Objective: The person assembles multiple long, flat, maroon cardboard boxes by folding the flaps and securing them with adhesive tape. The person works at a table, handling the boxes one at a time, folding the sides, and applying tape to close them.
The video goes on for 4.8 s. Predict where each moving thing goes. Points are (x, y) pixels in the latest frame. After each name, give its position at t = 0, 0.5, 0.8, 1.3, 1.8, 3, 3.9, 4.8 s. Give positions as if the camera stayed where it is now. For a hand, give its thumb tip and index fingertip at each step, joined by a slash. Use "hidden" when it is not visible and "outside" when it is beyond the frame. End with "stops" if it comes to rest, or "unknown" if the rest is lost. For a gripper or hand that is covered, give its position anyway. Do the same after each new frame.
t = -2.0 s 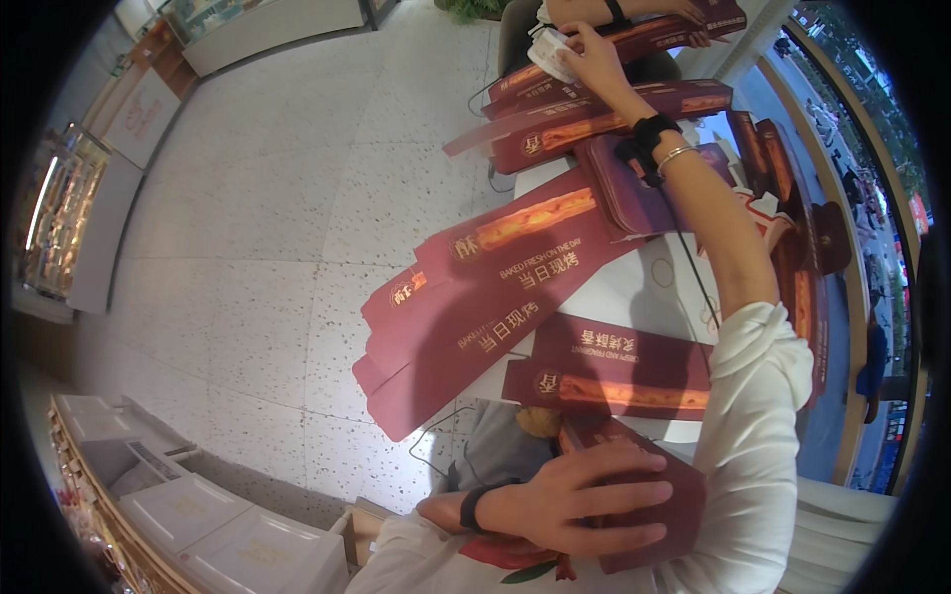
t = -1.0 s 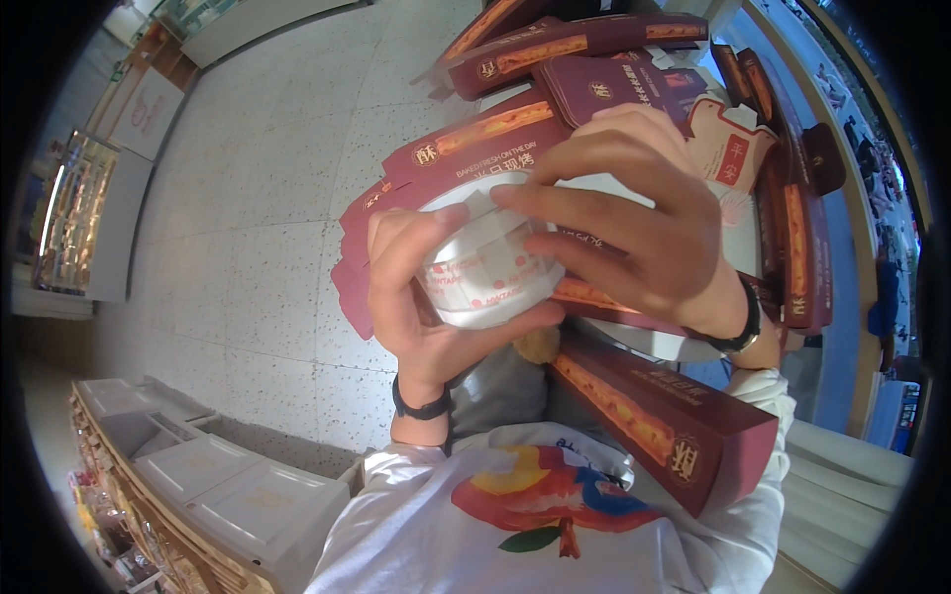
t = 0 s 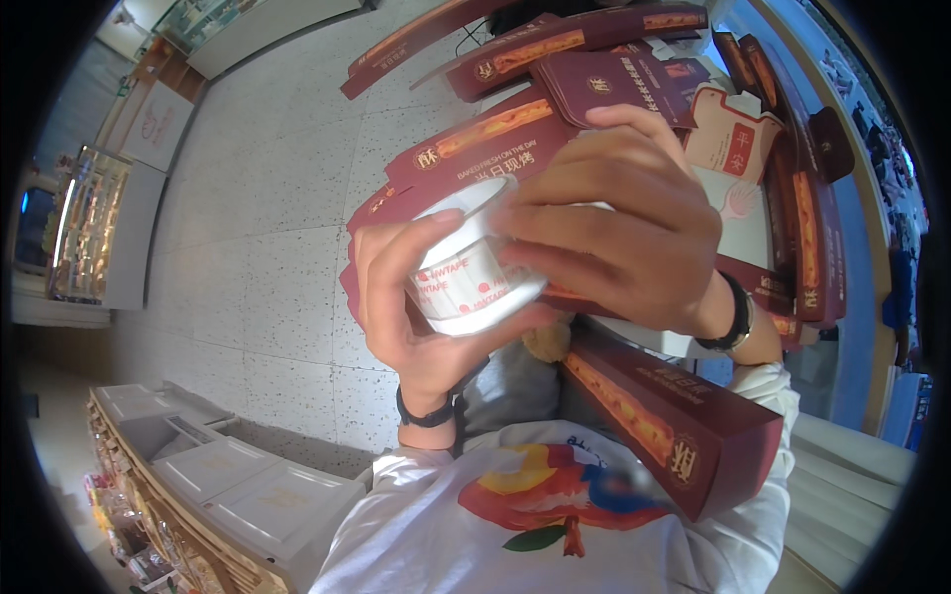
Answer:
white tape roll with red print: (473, 263) (486, 272) (479, 271) (464, 270) (451, 240) (505, 4) (520, 14) hidden
long maroon cardboard box: (669, 420) (669, 420) (669, 420) (669, 420) (669, 420) (669, 420) (669, 420) (647, 392)
clear tape strip with white tab: hidden hidden hidden (520, 238) (553, 192) (661, 211) (719, 202) (819, 395)
left hand: (554, 314)/(440, 212) (559, 310)/(454, 216) (570, 307)/(446, 215) (550, 299)/(404, 209) (514, 270)/(400, 192) outside (523, 17)/(515, 2) (637, 521)/(738, 465)
right hand: (524, 252)/(511, 218) (532, 237)/(522, 209) (545, 245)/(531, 221) (555, 247)/(549, 226) (609, 151)/(602, 124) (697, 199)/(691, 189) (685, 198)/(683, 183) (840, 413)/(850, 387)

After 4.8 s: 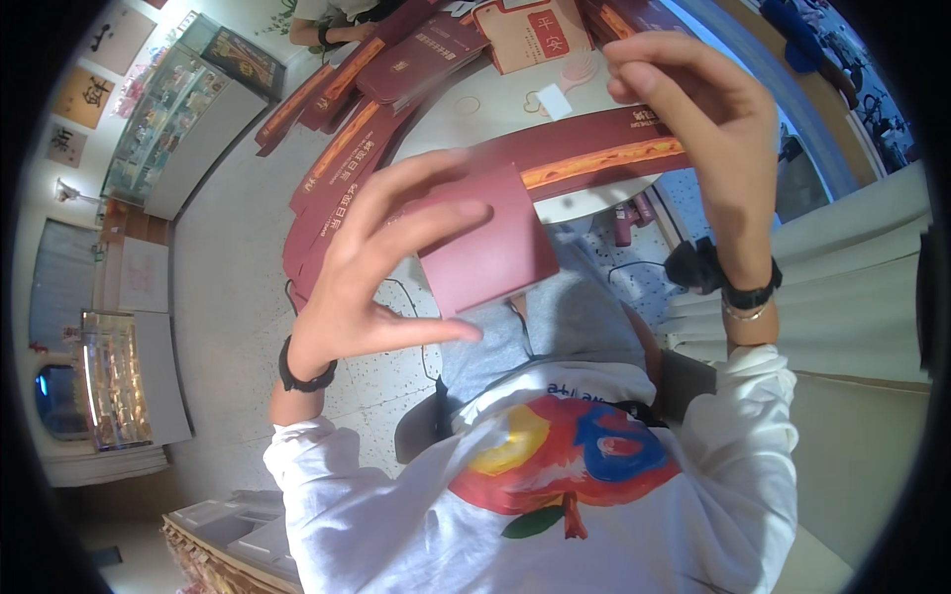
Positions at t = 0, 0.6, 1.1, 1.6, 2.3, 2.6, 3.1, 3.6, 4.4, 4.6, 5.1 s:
long maroon cardboard box: (487, 241) (517, 198) (528, 186) (521, 184) (523, 182) (505, 197) (491, 217) (490, 206) (515, 260) (549, 276) (500, 298)
clear tape strip with white tab: (569, 92) (563, 236) (546, 225) (549, 228) (524, 209) (508, 210) (496, 225) (489, 211) hidden hidden hidden
left hand: (474, 341)/(471, 199) (528, 262)/(501, 189) (534, 250)/(514, 217) (526, 244)/(512, 198) (531, 249)/(520, 195) (520, 248)/(504, 171) (531, 282)/(479, 162) (524, 270)/(478, 153) (517, 329)/(456, 223) (326, 319)/(247, 234) (474, 372)/(374, 244)
right hand: (632, 85)/(612, 55) (621, 283)/(619, 278) (596, 289)/(580, 272) (598, 281)/(587, 265) (572, 284)/(564, 260) (566, 292)/(546, 275) (525, 266)/(509, 222) (519, 259)/(501, 224) (537, 312)/(514, 309) (560, 330)/(549, 325) (530, 337)/(506, 344)

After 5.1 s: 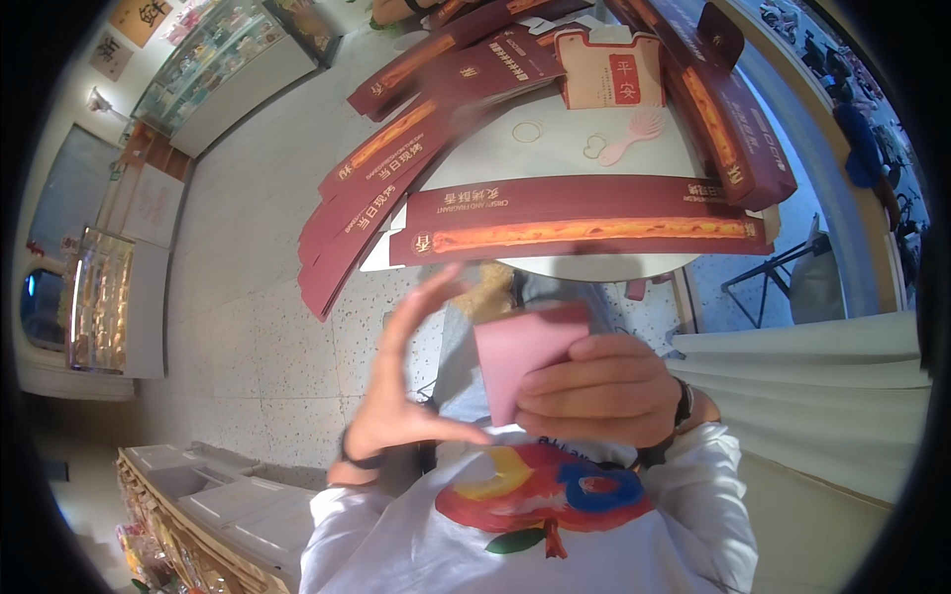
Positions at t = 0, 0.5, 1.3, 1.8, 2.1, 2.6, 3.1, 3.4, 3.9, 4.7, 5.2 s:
long maroon cardboard box: (528, 356) (542, 318) (590, 407) (530, 447) stops
long maroon cardboard box: (580, 220) (580, 220) (580, 220) (601, 217) (613, 222) (615, 222) (608, 255) (597, 275) (674, 327) (530, 204) (529, 205)
clear tape strip with white tab: hidden (524, 327) (600, 427) (557, 451) (557, 451) (557, 451) (557, 451) (557, 451) (557, 451) (557, 451) hidden
left hand: (487, 426)/(418, 280) (544, 364)/(491, 254) (567, 457)/(579, 349) (553, 252)/(552, 167) (547, 262)/(554, 186) (544, 270)/(563, 186) (506, 313)/(529, 222) (471, 359)/(488, 254) (452, 415)/(472, 307) (437, 336)/(437, 310) (421, 344)/(418, 326)
right hand: (557, 416)/(533, 420) (521, 98)/(506, 67) (584, 452)/(597, 376) (651, 252)/(659, 225) (702, 246)/(709, 230) (745, 215)/(787, 203) (775, 234)/(789, 216) (763, 306)/(767, 294) (683, 408)/(692, 341) (555, 176)/(564, 152) (588, 141)/(589, 121)

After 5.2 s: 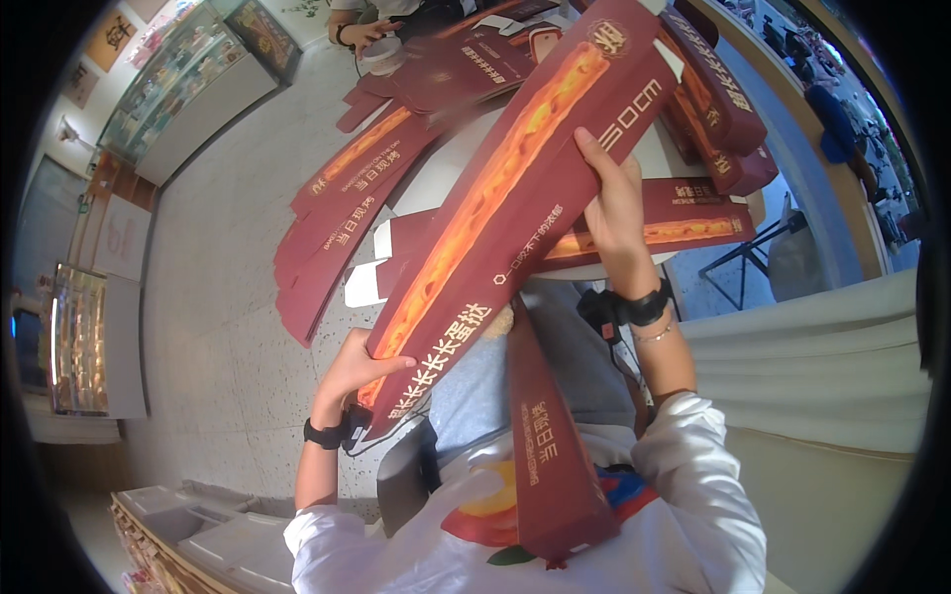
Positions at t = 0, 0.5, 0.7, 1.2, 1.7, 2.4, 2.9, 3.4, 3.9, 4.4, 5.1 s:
long maroon cardboard box: (513, 208) (554, 200) (518, 180) (501, 186) (524, 241) (402, 287) (410, 306) (403, 296) (443, 320) (454, 350) (453, 336)
left hand: (413, 363)/(407, 344) (401, 365)/(390, 350) (401, 365)/(387, 358) (372, 381)/(362, 377) (366, 403)/(361, 395) (451, 354)/(306, 248) (456, 352)/(395, 281) (445, 338)/(365, 249) (483, 356)/(434, 285) (484, 356)/(442, 289) (492, 361)/(454, 288)
right hand: (580, 136)/(577, 116) (498, 288)/(497, 249) (451, 339)/(444, 298) (530, 162)/(538, 110) (616, 155)/(621, 116) (410, 353)/(419, 212) (438, 366)/(404, 278) (455, 278)/(428, 225) (470, 297)/(445, 245) (491, 392)/(447, 310) (491, 362)/(450, 307)

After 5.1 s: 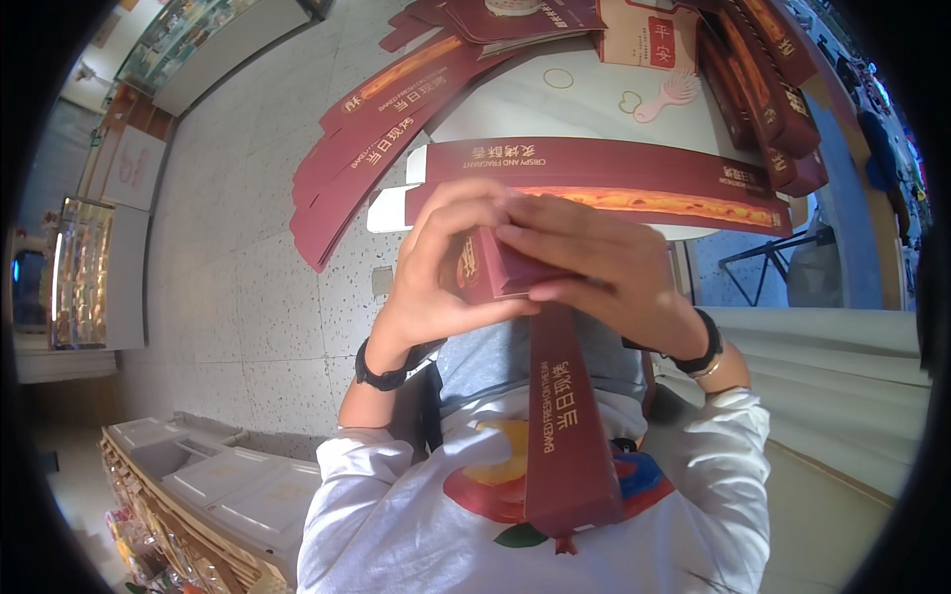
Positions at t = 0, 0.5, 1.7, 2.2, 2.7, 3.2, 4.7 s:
long maroon cardboard box: (569, 423) (569, 423) (627, 304) (636, 230) (682, 270) (680, 266) (639, 245)
long maroon cardboard box: (510, 263) (504, 256) (445, 281) (567, 360) (611, 381) (612, 381) (605, 385)
clear tape strip with white tab: hidden hidden (653, 333) (674, 255) (726, 291) (726, 315) (665, 323)
left hand: (532, 304)/(508, 214) (533, 303)/(505, 205) (455, 342)/(406, 205) (552, 399)/(612, 332) (595, 415)/(666, 345) (599, 414)/(670, 346) (594, 398)/(652, 329)
right hand: (537, 303)/(503, 233) (543, 286)/(506, 222) (620, 370)/(639, 282) (649, 311)/(672, 222) (705, 340)/(742, 276) (715, 349)/(742, 308) (702, 394)/(711, 376)

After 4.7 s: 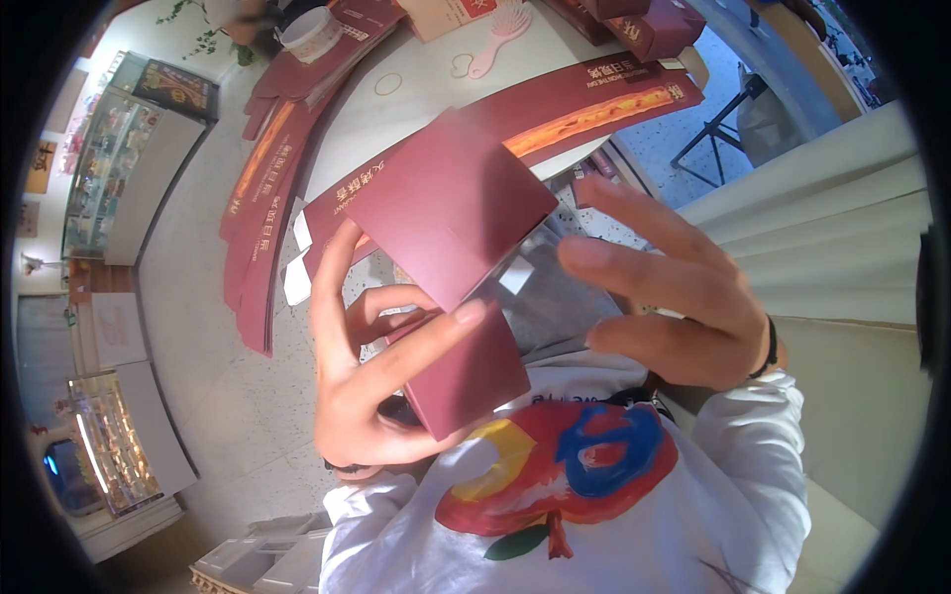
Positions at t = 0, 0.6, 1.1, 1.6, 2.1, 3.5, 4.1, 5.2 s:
long maroon cardboard box: (450, 211) (429, 194) (432, 206) (512, 250) stops
long maroon cardboard box: (465, 371) (452, 363) (432, 380) (300, 409) (249, 385) (270, 353) (269, 347) (261, 357)
clear tape strip with white tab: (513, 276) hidden hidden hidden (260, 361) (300, 351) (311, 338) (319, 353)
left hand: (483, 383)/(472, 296) (472, 396)/(443, 290) (459, 403)/(424, 332) (366, 427)/(278, 402) (287, 361)/(226, 396) (316, 339)/(273, 350) (329, 347)/(268, 343) (304, 382)/(260, 357)
right hand: (600, 336)/(587, 315) (546, 296)/(540, 293) (614, 357)/(606, 366) (356, 445)/(330, 457) (279, 356)/(259, 354) (313, 344)/(301, 350) (320, 343)/(307, 304) (325, 352)/(331, 347)

